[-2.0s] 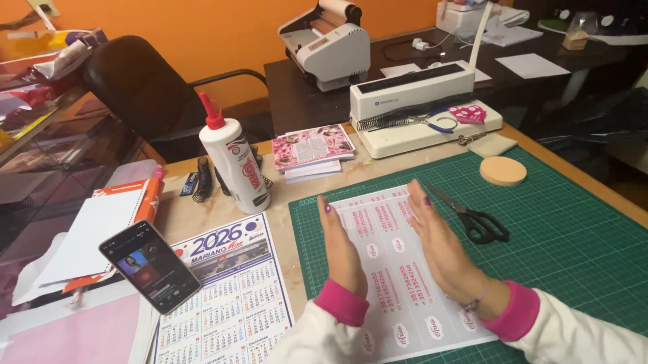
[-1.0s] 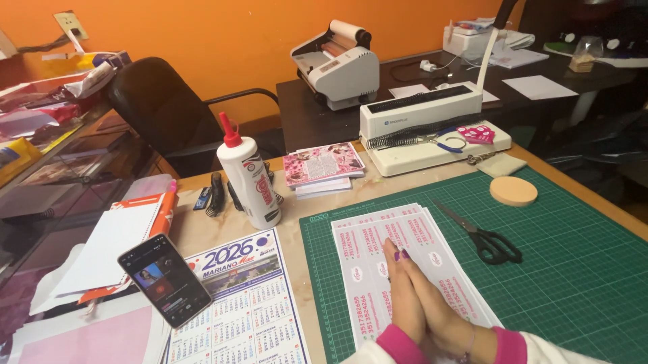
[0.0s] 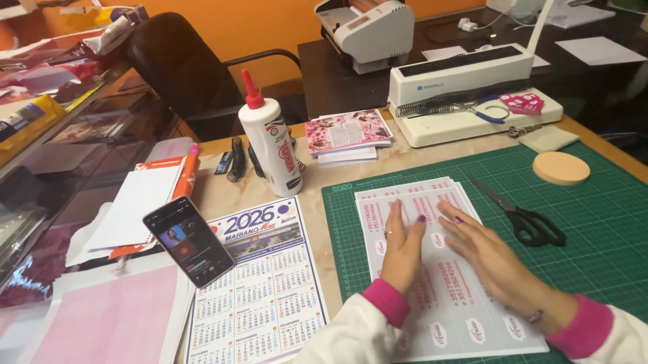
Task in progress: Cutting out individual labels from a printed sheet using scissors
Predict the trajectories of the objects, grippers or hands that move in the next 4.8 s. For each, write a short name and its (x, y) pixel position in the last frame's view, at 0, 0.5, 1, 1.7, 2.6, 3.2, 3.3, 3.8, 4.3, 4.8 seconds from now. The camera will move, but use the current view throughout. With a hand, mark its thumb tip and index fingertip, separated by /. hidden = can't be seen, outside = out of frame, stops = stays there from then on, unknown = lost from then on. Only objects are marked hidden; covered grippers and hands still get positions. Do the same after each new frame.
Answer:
printed label sheet: (441, 268) (441, 268) (457, 277) (463, 254) (462, 250) (461, 257) (461, 259) (461, 260) (459, 259) (445, 245)
left hand: (423, 222)/(401, 202) (415, 262)/(402, 234) (410, 241)/(400, 219) (411, 239)/(409, 220) (403, 229)/(369, 204) (408, 234)/(382, 202) (408, 234)/(382, 203) (413, 242)/(399, 212) (392, 235)/(364, 203) (379, 221)/(365, 204)
right hand: (458, 224)/(442, 205) (456, 266)/(447, 232) (477, 241)/(470, 207) (478, 231)/(483, 191) (493, 215)/(489, 211) (486, 222)/(482, 192) (486, 221)/(481, 194) (486, 221)/(479, 196) (486, 223)/(482, 195) (489, 225)/(485, 219)

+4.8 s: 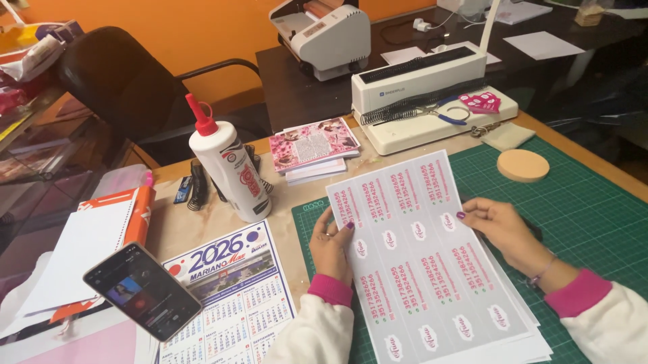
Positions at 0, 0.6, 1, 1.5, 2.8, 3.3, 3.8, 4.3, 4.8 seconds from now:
printed label sheet: (421, 251) (393, 235) (377, 222) (406, 239) (372, 208) (369, 216) (368, 214) (364, 219) (307, 221)
black-handled scissors: (533, 231) (533, 231) (488, 214) (492, 212) (478, 200) (472, 201) (476, 190) (471, 192) (474, 201)
left hand: (353, 226)/(337, 208) (351, 227)/(354, 225) (342, 229)/(347, 222) (358, 235)/(363, 236) (365, 253)/(361, 243) (372, 263)/(369, 255) (367, 262)/(370, 259) (382, 269)/(387, 273) (354, 251)/(370, 268)
right hand: (462, 218)/(458, 213) (473, 223)/(464, 222) (498, 235)/(501, 231) (503, 232)/(512, 225) (465, 229)/(468, 231) (450, 239)/(442, 220) (453, 224)/(460, 221) (451, 229)/(458, 224) (469, 224)/(456, 234)

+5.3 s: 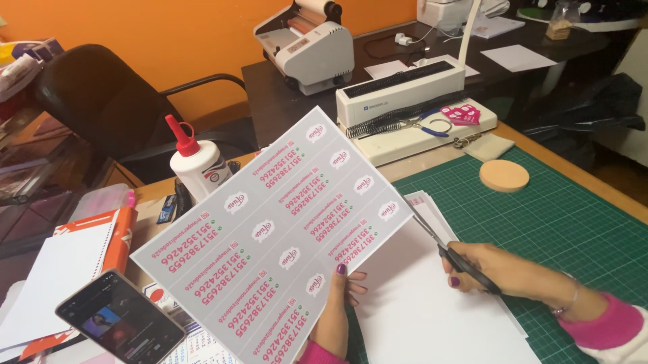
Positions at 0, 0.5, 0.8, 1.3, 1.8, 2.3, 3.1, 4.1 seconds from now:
left hand: (339, 262)/(357, 270) (343, 267)/(364, 278) (345, 268)/(365, 278) (343, 270)/(370, 281) stops

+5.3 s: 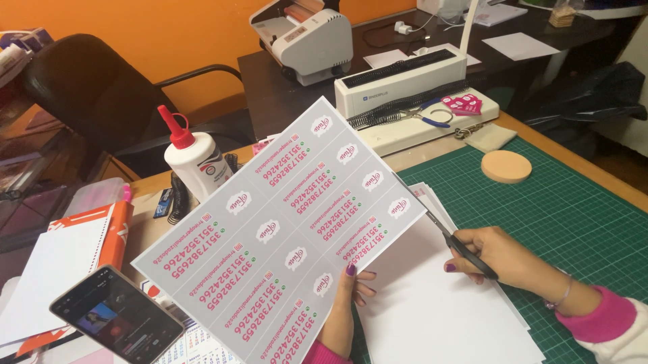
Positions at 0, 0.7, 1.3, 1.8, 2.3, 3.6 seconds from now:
printed label sheet: (286, 239) (311, 234) (311, 234) (311, 235) (311, 234) (330, 231)
black-handled scissors: (451, 239) (455, 238) (456, 240) (457, 239) (458, 240) (479, 255)
left hand: (345, 267)/(375, 277) (365, 273)/(390, 287) (366, 273)/(390, 289) (364, 274)/(390, 290) (366, 273)/(389, 289) (377, 331)/(397, 343)
right hand: (444, 268)/(462, 263) (441, 264)/(454, 261) (440, 262)/(456, 262) (442, 261)/(456, 261) (441, 259)/(453, 261) (455, 263)/(441, 246)

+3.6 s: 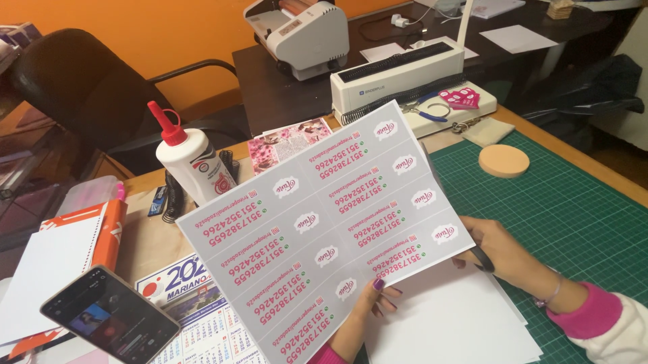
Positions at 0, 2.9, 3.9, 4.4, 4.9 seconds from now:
printed label sheet: (328, 227) hidden hidden hidden (361, 235)
black-handled scissors: (478, 251) (484, 241) (489, 245) stops
right hand: (454, 259)/(439, 242) (446, 253)/(438, 234) (449, 249)/(440, 233) (450, 254)/(442, 231) (451, 242)/(453, 238)

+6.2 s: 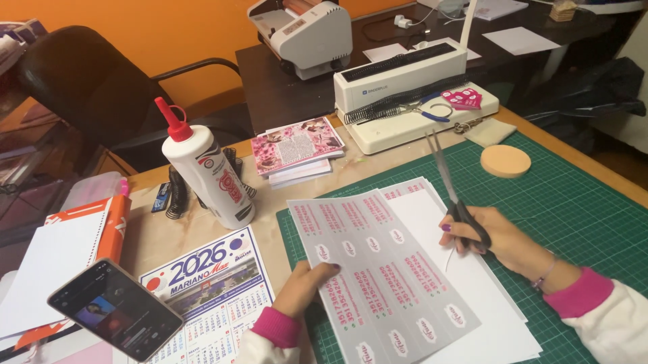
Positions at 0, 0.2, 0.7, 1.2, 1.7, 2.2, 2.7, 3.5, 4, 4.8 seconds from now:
printed label sheet: (377, 275) (382, 271) (364, 232) (386, 244) (408, 206) (373, 206) (367, 224) (314, 164) (368, 170) (371, 170)
black-handled scissors: (457, 204) (453, 207) (455, 206) (463, 198) (504, 179) (479, 194) (449, 223) (471, 243) (464, 235) (461, 236)
left hand: (337, 267)/(341, 269) (334, 275)/(324, 254) (315, 255)/(302, 225) (328, 257)/(319, 231) (325, 246)/(344, 248) (329, 261)/(329, 253) (314, 255)/(308, 238) (296, 237)/(271, 220) (321, 245)/(304, 224) (321, 246)/(307, 227)
right hand: (444, 228)/(443, 230) (444, 232)/(443, 233) (446, 232)/(444, 230) (446, 228)/(446, 226) (471, 205)/(478, 197) (454, 218)/(460, 217) (445, 252)/(442, 247) (474, 274)/(477, 267) (468, 268)/(462, 257) (471, 269)/(457, 261)

